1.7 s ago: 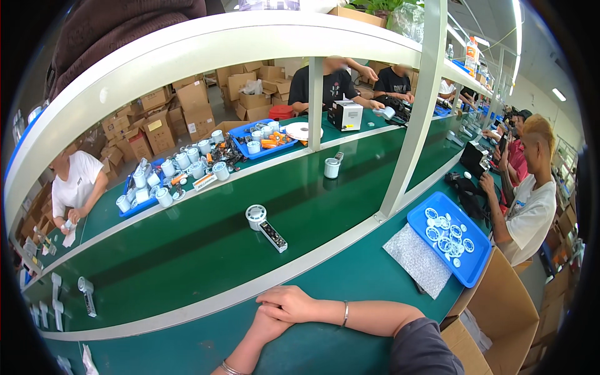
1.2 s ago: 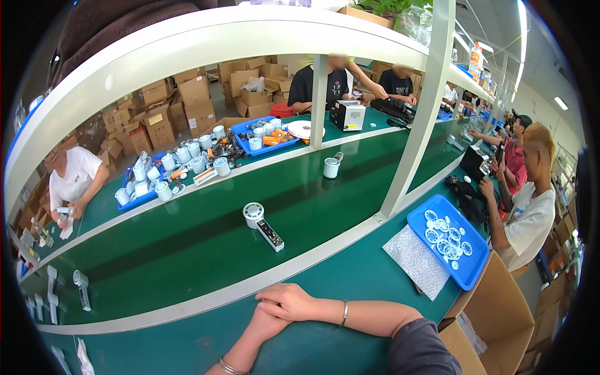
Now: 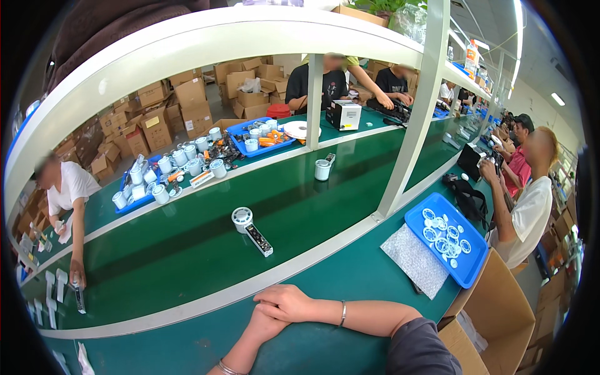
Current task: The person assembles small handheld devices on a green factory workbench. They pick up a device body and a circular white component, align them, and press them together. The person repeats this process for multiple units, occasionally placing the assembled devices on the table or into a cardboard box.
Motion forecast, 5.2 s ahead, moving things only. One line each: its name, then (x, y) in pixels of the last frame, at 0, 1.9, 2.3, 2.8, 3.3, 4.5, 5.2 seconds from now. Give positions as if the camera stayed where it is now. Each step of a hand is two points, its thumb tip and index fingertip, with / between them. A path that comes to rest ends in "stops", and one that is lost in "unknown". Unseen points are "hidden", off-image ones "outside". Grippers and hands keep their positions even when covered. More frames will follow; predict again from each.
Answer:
left hand: (297, 317)/(289, 299) (296, 316)/(291, 303) (295, 316)/(290, 303) (287, 313)/(283, 305) stops
right hand: (261, 308)/(258, 300) (262, 309)/(258, 300) (261, 309)/(258, 300) (259, 323)/(255, 303) stops

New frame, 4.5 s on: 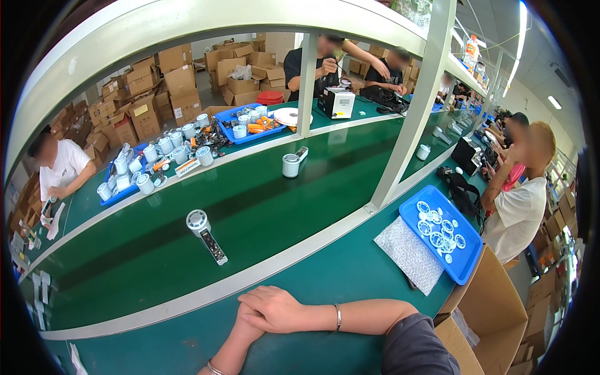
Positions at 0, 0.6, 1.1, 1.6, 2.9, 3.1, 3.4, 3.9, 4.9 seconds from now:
light blue handheld fan: (293, 163) (293, 163) (293, 163) (293, 163) (293, 163) (293, 163) (293, 163) (293, 163) (261, 176)
left hand: (276, 308)/(271, 301) (273, 308)/(269, 300) (269, 307)/(265, 299) (270, 306)/(267, 300) (269, 301)/(265, 294) (271, 300)/(267, 293) (269, 302)/(265, 296) (272, 305)/(270, 296) (285, 303)/(286, 293)
right hand: (249, 317)/(243, 299) (247, 317)/(241, 299) (242, 316)/(239, 298) (242, 316)/(240, 299) (237, 314)/(240, 301) (238, 313)/(236, 298) (238, 315)/(235, 298) (248, 314)/(242, 296) (265, 189)/(267, 169)

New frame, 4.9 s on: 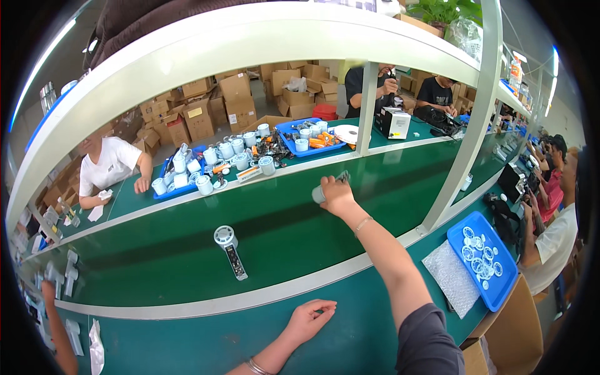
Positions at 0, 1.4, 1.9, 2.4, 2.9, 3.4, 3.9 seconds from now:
light blue handheld fan: (324, 191) (318, 307) (318, 307) (318, 307) (323, 304) stops
left hand: (332, 312)/(334, 303) (285, 289)/(306, 280) (285, 292)/(308, 283) (286, 292)/(308, 284) (290, 292)/(311, 284) stops
right hand: (324, 203)/(328, 184) (325, 320)/(317, 314) (321, 325)/(319, 312) (322, 324)/(320, 312) (328, 322)/(324, 310) stops

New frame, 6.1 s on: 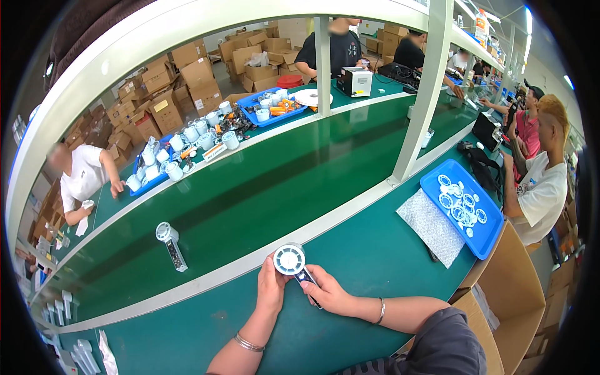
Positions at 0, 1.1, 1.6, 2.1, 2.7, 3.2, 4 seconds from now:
light blue handheld fan: (293, 264) (296, 266) (302, 261) (311, 253) (310, 246) (305, 261) (303, 261)
left hand: (266, 258)/(284, 249) (268, 258)/(285, 249) (275, 255)/(291, 247) (285, 248)/(300, 240) (285, 244)/(302, 239) (277, 256)/(290, 246) (274, 256)/(289, 247)

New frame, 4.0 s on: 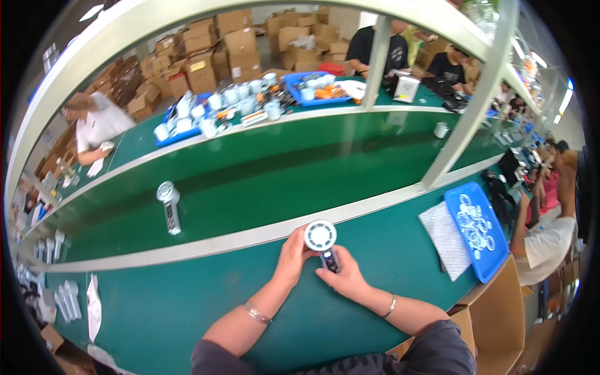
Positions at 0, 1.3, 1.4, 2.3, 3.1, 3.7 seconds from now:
light blue handheld fan: (322, 241) (362, 298) (365, 298) (471, 252) (479, 336) (499, 332)
left hand: (296, 231)/(311, 226) (301, 232)/(311, 228) (303, 233)/(311, 230) (306, 235)/(313, 231) (304, 235)/(311, 231) (309, 237)/(315, 231)
right hand: (319, 269)/(323, 250) (378, 318)/(381, 303) (375, 323)/(378, 307) (447, 294)/(457, 277) (418, 295)/(437, 268) (456, 305)/(469, 292)

